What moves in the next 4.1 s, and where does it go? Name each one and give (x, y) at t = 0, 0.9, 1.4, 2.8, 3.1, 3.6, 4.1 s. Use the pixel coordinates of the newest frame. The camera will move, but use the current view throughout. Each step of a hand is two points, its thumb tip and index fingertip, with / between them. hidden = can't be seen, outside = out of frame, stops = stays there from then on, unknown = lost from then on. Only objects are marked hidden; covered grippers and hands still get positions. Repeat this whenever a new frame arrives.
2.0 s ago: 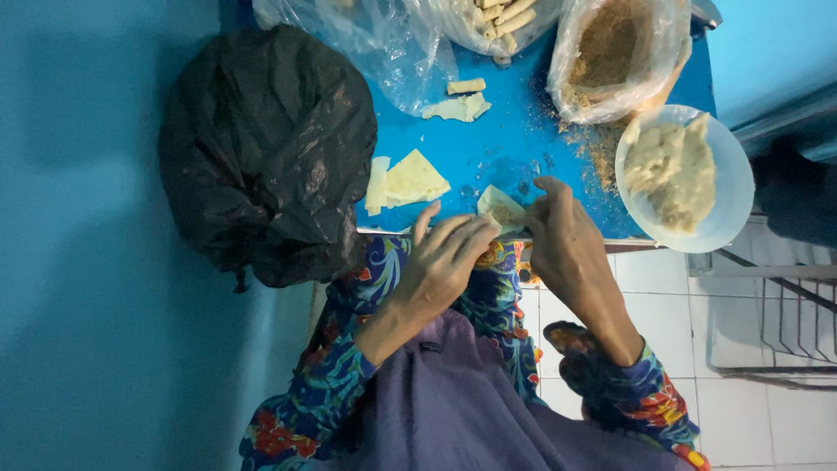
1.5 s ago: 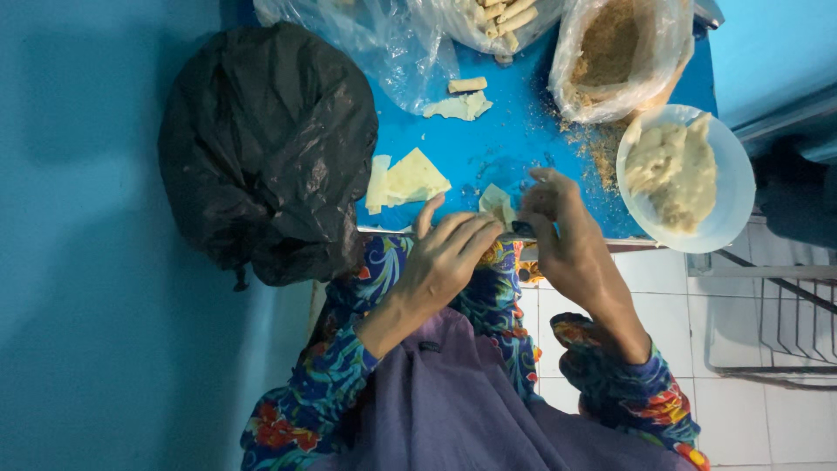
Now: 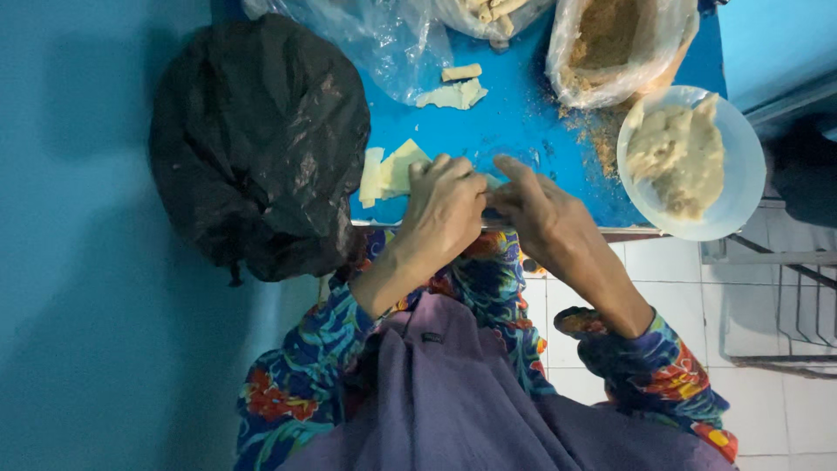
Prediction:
long torn wrapper scrap: (454, 96) (454, 96) (454, 96) (454, 96) (454, 96) (454, 96) (497, 95)
pale pastry wrapper: (402, 169) (402, 169) (402, 169) (423, 180) (445, 190) (505, 174) (524, 98)
left hand: (482, 197)/(484, 192) (477, 204)/(483, 192) (475, 188)/(453, 138) (413, 168)/(416, 153) (400, 167)/(395, 135) stops
right hand: (508, 208)/(502, 164) (506, 201)/(501, 156) (528, 200)/(500, 134) (472, 154)/(467, 69) (462, 190)/(459, 99) (522, 174)/(537, 102) (536, 94)/(549, 20)

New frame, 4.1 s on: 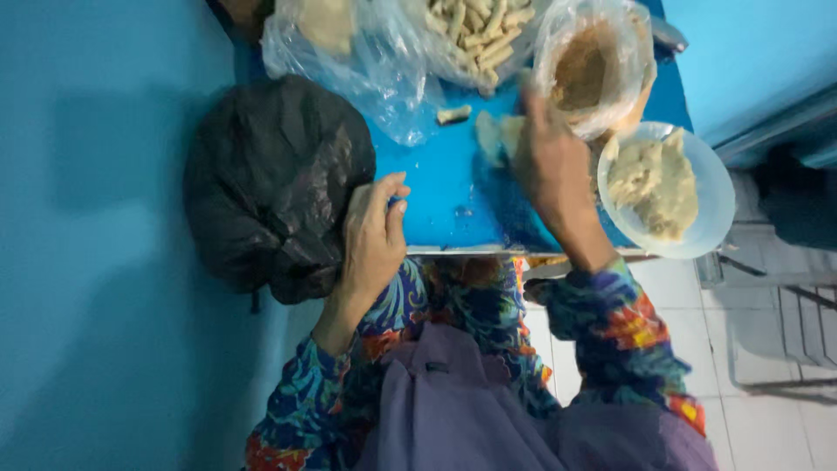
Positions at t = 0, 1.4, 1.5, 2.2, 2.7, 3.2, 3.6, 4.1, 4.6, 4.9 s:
long torn wrapper scrap: (488, 135) (509, 130) (509, 130) (509, 130) (502, 133) (432, 158) stops
pale pastry wrapper: (511, 136) (474, 228) (468, 227) (427, 200) (404, 196) stops
left hand: (401, 199)/(402, 174) (464, 231)/(467, 218) (469, 234)/(467, 221) (432, 207)/(434, 186) (475, 232)/(475, 229) (476, 254)/(477, 234) (471, 260)/(476, 238) (467, 261)/(475, 238) (476, 261)/(480, 241) (481, 263)/(477, 248)
right hand: (523, 133)/(530, 71) (487, 237)/(516, 186) (484, 243)/(516, 188) (500, 234)/(511, 175) (508, 129)/(495, 71) (531, 168)/(528, 120) (651, 264)/(652, 217) (600, 285)/(553, 262) (549, 230)/(531, 182) (535, 237)/(502, 200)

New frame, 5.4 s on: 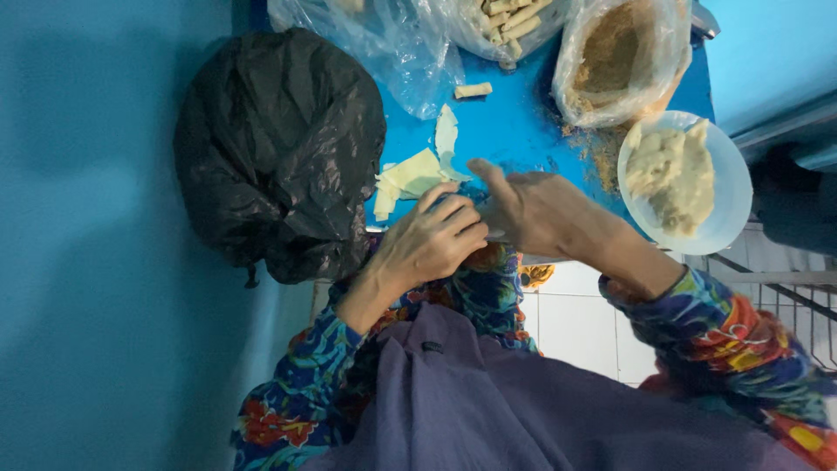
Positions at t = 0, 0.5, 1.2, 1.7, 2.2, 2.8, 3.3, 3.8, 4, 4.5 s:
right hand: (491, 238)/(476, 161) (501, 221)/(473, 153) (568, 258)/(545, 189) (556, 233)/(532, 201) (508, 193)/(528, 187) (548, 208)/(525, 187) (524, 225)/(500, 186) (534, 214)/(513, 180) (601, 196)/(575, 171) (627, 243)/(623, 201)

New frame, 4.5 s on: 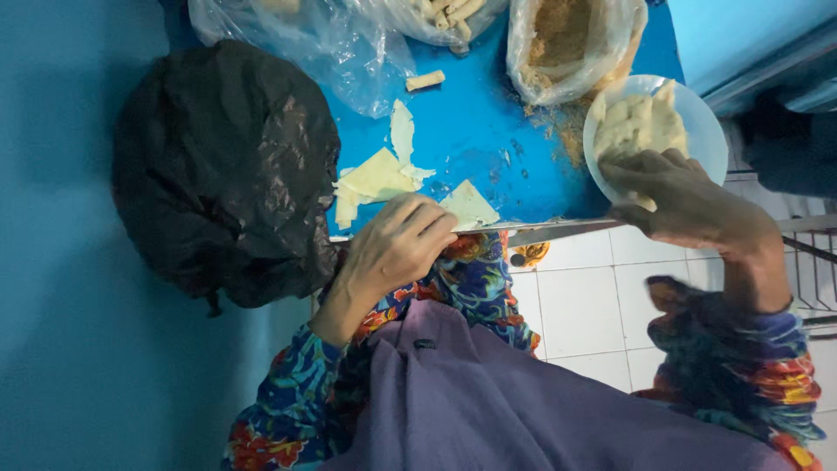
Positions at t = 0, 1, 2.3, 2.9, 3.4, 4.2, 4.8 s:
left hand: (452, 238)/(451, 222) (463, 238)/(462, 220) (452, 214)/(450, 201) (470, 240)/(466, 225) (445, 218)/(434, 212) (452, 217)/(444, 210) (455, 225)/(464, 208)
right hand: (615, 213)/(606, 171) (517, 208)/(473, 170) (543, 12)/outside (480, 181)/(493, 149) (471, 216)/(463, 203) (487, 212)/(468, 187) (506, 222)/(501, 192)

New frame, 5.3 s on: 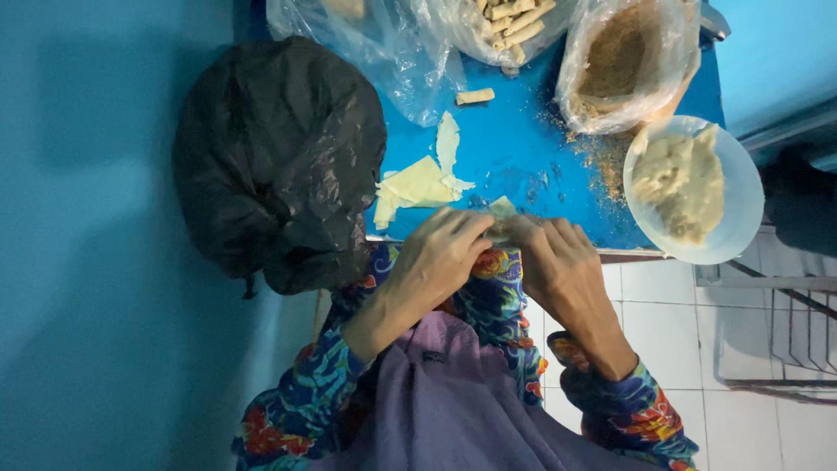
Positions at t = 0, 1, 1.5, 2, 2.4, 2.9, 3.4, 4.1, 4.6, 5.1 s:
pale pastry wrapper: (501, 220) (502, 219) (499, 216) (498, 216) (497, 210) (496, 204) (501, 217) (498, 213) (504, 199) (504, 187)
left hand: (486, 243)/(489, 220) (479, 247)/(490, 229) (481, 247)/(492, 228) (478, 226)/(493, 209) (487, 220)/(481, 215) (482, 209)/(481, 207) (482, 233)/(490, 217) (429, 191)/(421, 163) (434, 189)/(427, 162) (431, 187)/(420, 153)
right hand: (531, 239)/(518, 222) (528, 230)/(526, 204) (514, 227)/(514, 192) (503, 224)/(504, 172) (508, 229)/(509, 187) (501, 223)/(511, 182) (514, 229)/(517, 192) (534, 233)/(516, 187) (541, 241)/(513, 178) (544, 226)/(519, 173)

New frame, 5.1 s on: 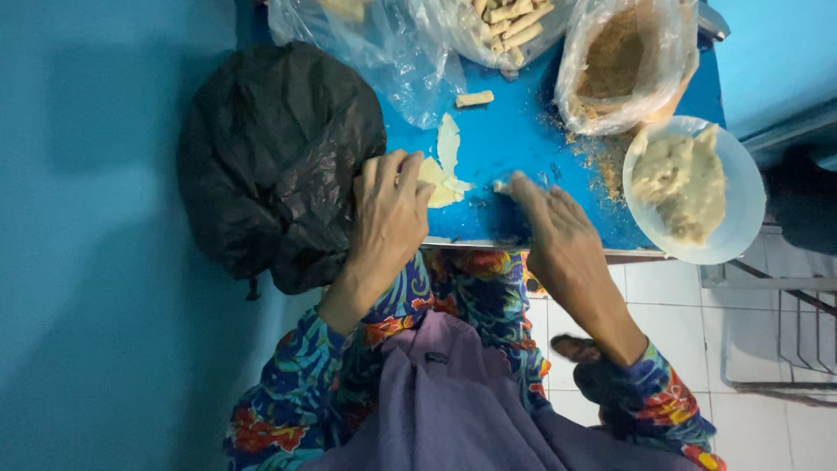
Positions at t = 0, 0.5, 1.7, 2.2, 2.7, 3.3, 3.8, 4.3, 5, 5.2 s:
small pastry roll: (475, 99) (475, 99) (475, 99) (486, 72) hidden hidden hidden hidden hidden hidden
pale pastry wrapper: (438, 184) (434, 184) (427, 187) (433, 185) (453, 182) (476, 190) (445, 181) (412, 178) stops
pale pastry wrapper: hidden hidden hidden hidden hidden hidden (510, 182) (585, 186) (506, 190) (494, 186)
left hand: (432, 189)/(421, 156) (423, 181)/(421, 163) (414, 165)/(418, 158) (424, 178)/(421, 159) (442, 185)/(445, 163) (475, 202)/(474, 178) (410, 179)/(415, 170) (488, 198)/(493, 191) (483, 192)/(502, 190) (492, 192)/(498, 198)
right hand: (546, 227)/(519, 175) (529, 154)/(526, 101) (509, 98)/(494, 59) (506, 72)/(494, 26) (471, 208)/(472, 131) (491, 204)/(517, 149) (550, 178)/(571, 138) (619, 178)/(644, 139) (532, 204)/(560, 141) (523, 214)/(547, 157)

